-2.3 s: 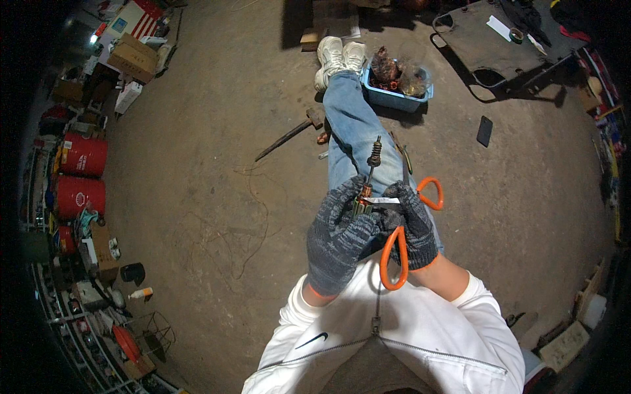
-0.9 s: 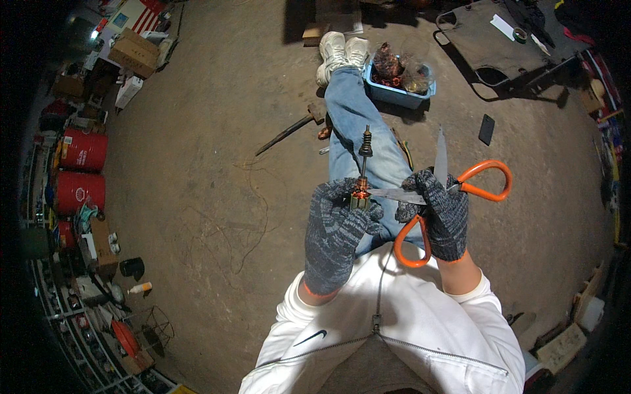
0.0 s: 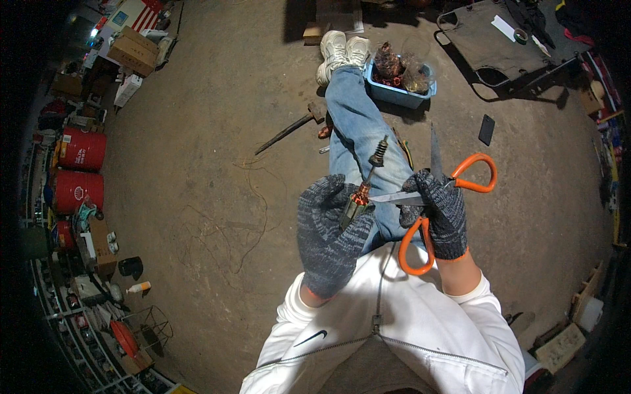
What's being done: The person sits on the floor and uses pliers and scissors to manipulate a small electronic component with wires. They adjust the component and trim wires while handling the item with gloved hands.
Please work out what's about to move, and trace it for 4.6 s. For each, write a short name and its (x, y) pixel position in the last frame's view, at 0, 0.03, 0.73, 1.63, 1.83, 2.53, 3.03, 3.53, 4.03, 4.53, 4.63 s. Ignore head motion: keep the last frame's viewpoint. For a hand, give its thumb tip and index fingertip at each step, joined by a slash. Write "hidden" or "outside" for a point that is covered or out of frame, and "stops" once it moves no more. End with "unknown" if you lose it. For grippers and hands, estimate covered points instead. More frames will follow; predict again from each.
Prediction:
orange-handled scissors: (434, 197) (434, 197) (429, 200) (435, 205) (437, 207) (429, 206) (428, 220) (437, 229) (437, 227) (436, 221) (437, 210)
bundle of thin copper wire: hidden hidden hidden hidden hidden hidden (428, 190) (439, 192) (441, 190) (435, 187) (432, 184)
left hand: (371, 222)/(336, 182) (369, 220)/(335, 181) (361, 216)/(334, 190) (364, 220)/(337, 192) (362, 220)/(336, 193) (361, 221)/(335, 197) (355, 216)/(337, 199) (361, 215)/(325, 187) (356, 214)/(329, 193) (353, 214)/(339, 199) (353, 214)/(336, 197)
right hand: (409, 214)/(407, 181) (409, 215)/(407, 181) (409, 195)/(405, 190) (407, 208)/(404, 196) (412, 196)/(408, 196) (407, 196)/(401, 195) (406, 204)/(397, 204) (411, 215)/(403, 214) (408, 221)/(405, 215) (412, 212)/(406, 205) (410, 203)/(408, 198)

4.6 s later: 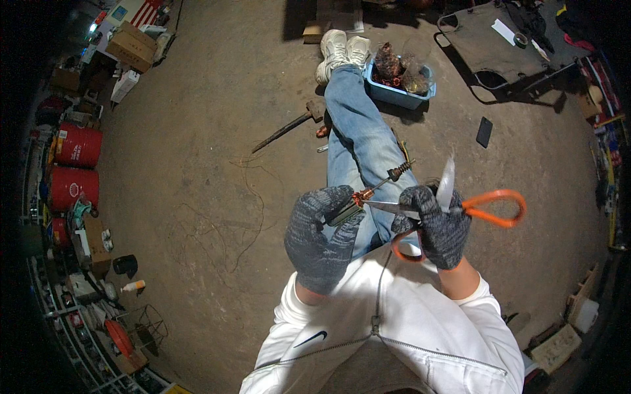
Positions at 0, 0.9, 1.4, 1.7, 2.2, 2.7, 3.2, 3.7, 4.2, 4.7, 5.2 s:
small motor armature with copper windings: (363, 196) (361, 193) (355, 192) (359, 191) (362, 199) (359, 195) (361, 191) (351, 191) (356, 193) (353, 196) (357, 199)
orange-handled scissors: (439, 212) (430, 236) (428, 242) (430, 231) (432, 200) (438, 217) (431, 204) (433, 215) (435, 219) (431, 218) (429, 219)
bundle of thin copper wire: (434, 185) (446, 208) (446, 217) (446, 206) (439, 195) (433, 187) (430, 184) (426, 182) (429, 186) (434, 191) (439, 196)
left hand: (355, 215)/(339, 197) (357, 212)/(343, 200) (352, 211)/(335, 197) (353, 211)/(340, 197) (355, 216)/(343, 200) (353, 213)/(329, 182) (364, 215)/(361, 188) (355, 212)/(345, 186) (356, 212)/(348, 184) (351, 212)/(350, 191) (353, 216)/(354, 192)
right hand: (412, 204)/(410, 199) (400, 228)/(402, 229) (396, 218)/(395, 222) (402, 216)/(399, 220) (408, 196)/(406, 196) (413, 202)/(406, 203) (399, 213)/(398, 186) (403, 204)/(402, 192) (406, 210)/(398, 197) (396, 213)/(392, 202) (400, 217)/(396, 205)

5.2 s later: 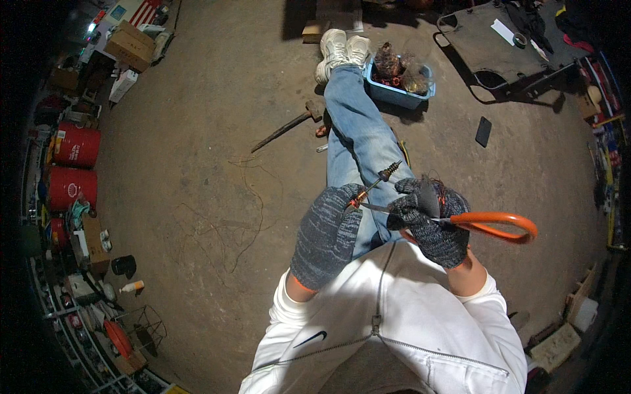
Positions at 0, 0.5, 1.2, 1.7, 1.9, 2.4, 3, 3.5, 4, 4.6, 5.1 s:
orange-handled scissors: (431, 218) (424, 199) (415, 196) (439, 215) (436, 218) (431, 214) (418, 206) (429, 219) (432, 215) (445, 206) (441, 215)
bundle of thin copper wire: (441, 195) hidden hidden (434, 185) (430, 184) hidden hidden (428, 191) (429, 187) (441, 178) (440, 183)
left hand: (355, 215)/(356, 191) (354, 209)/(355, 192) (368, 219)/(367, 196) (364, 213)/(354, 189) (366, 218)/(359, 191) (365, 217)/(358, 197) (362, 212)/(354, 194) (360, 211)/(353, 189) (368, 211)/(353, 185) (368, 213)/(353, 197) (364, 210)/(344, 193)
right hand: (402, 216)/(397, 204) (398, 200)/(399, 186) (398, 204)/(392, 179) (414, 200)/(406, 193) (410, 207)/(402, 196) (402, 204)/(395, 203) (395, 206)/(390, 192) (409, 202)/(396, 190) (410, 200)/(401, 194) (425, 190)/(414, 187) (421, 200)/(412, 195)

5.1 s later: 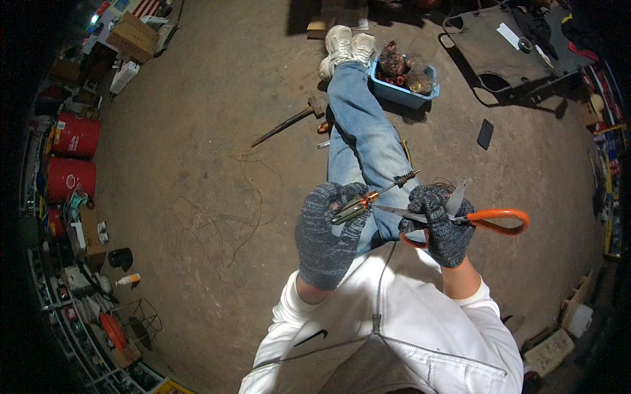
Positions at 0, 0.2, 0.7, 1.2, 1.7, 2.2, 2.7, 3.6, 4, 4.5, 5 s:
bundle of thin copper wire: (445, 187) (443, 188) (443, 187) (441, 186) (445, 182) (447, 185) (447, 191) (441, 187) (432, 186) (440, 186) (439, 186)
left hand: (367, 212)/(348, 194) (365, 211)/(344, 193) (361, 211)/(344, 195) (362, 208)/(353, 193) (377, 218)/(357, 195) (373, 216)/(359, 189) (367, 220)/(360, 191) (371, 222)/(356, 193) (376, 234)/(371, 208) (381, 235)/(372, 217) (376, 234)/(376, 217)

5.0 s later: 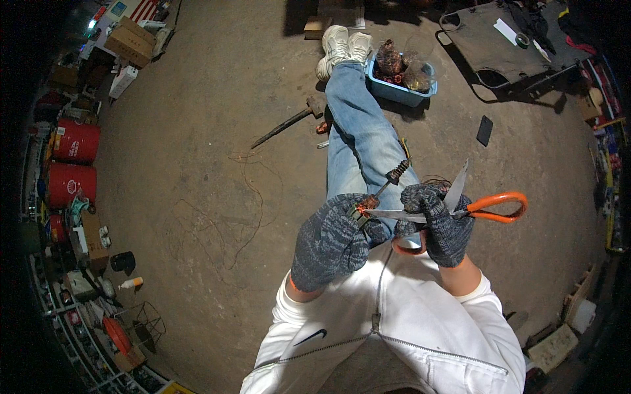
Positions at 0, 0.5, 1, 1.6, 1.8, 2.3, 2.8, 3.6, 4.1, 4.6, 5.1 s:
small motor armature with copper windings: (368, 204) (373, 205) (372, 209) (363, 206) (363, 201) (353, 196) (338, 192) (336, 191) (342, 184) (336, 183) (360, 180)
orange-handled scissors: (444, 215) (440, 213) (439, 205) (440, 203) (437, 210) (442, 211) (400, 264) (401, 258) (440, 228) (451, 202) (447, 189)
bundle of thin copper wire: (437, 182) (431, 181) (424, 178) (430, 178) (432, 178) (437, 178) (426, 238) (424, 232) (456, 211) hidden hidden
left hand: (374, 231)/(375, 214) (372, 233)/(372, 213) (365, 232)/(367, 214) (357, 233)/(353, 214) (358, 230)/(354, 209) (355, 215)/(347, 192) (350, 213)/(336, 191) (351, 212)/(340, 194) (352, 214)/(352, 188) (329, 202)/(338, 183) (356, 199)/(361, 184)
right hand: (420, 200)/(411, 198) (414, 196)/(406, 196) (410, 197)/(406, 191) (407, 207)/(404, 187) (406, 204)/(402, 200) (410, 206)/(404, 197) (373, 242)/(367, 241) (373, 240)/(366, 231) (411, 216)/(411, 206) (440, 202)/(447, 205) (461, 180)/(459, 179)

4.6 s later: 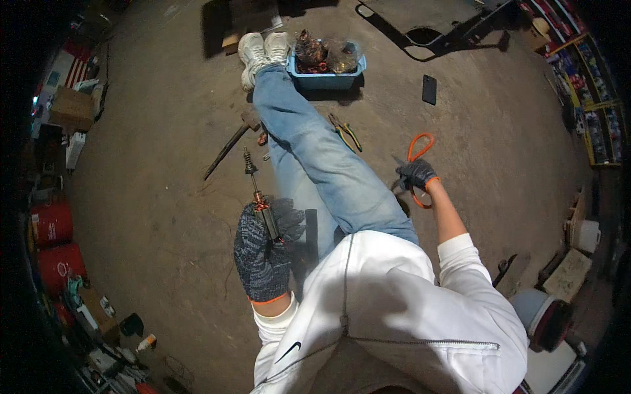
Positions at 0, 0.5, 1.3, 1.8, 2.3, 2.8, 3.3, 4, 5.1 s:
small motor armature with copper windings: (261, 203) (283, 193) (313, 196) (306, 193) (306, 189) (258, 187) (268, 194) (259, 193) (286, 222)
orange-handled scissors: (409, 172) (401, 161) (404, 166) stops
bundle of thin copper wire: hidden hidden (373, 182) (361, 191) (351, 189) (358, 202) (327, 187) (368, 174) (339, 188)
left hand: (258, 224)/(266, 201) (281, 214)/(288, 195) (320, 230)/(309, 209) (308, 218)/(297, 199) (305, 208)/(291, 192) (286, 205)/(278, 190) (282, 213)/(277, 195) (260, 215)/(270, 195) (306, 238)/(271, 228)
right hand: (399, 175)/(407, 176) (414, 147)/(412, 146) (343, 205)/(320, 203) (327, 226)/(313, 200) (313, 216)/(312, 195) (308, 228)/(306, 213) (284, 221)/(289, 205) (316, 217)/(314, 201) (308, 226)/(301, 211)

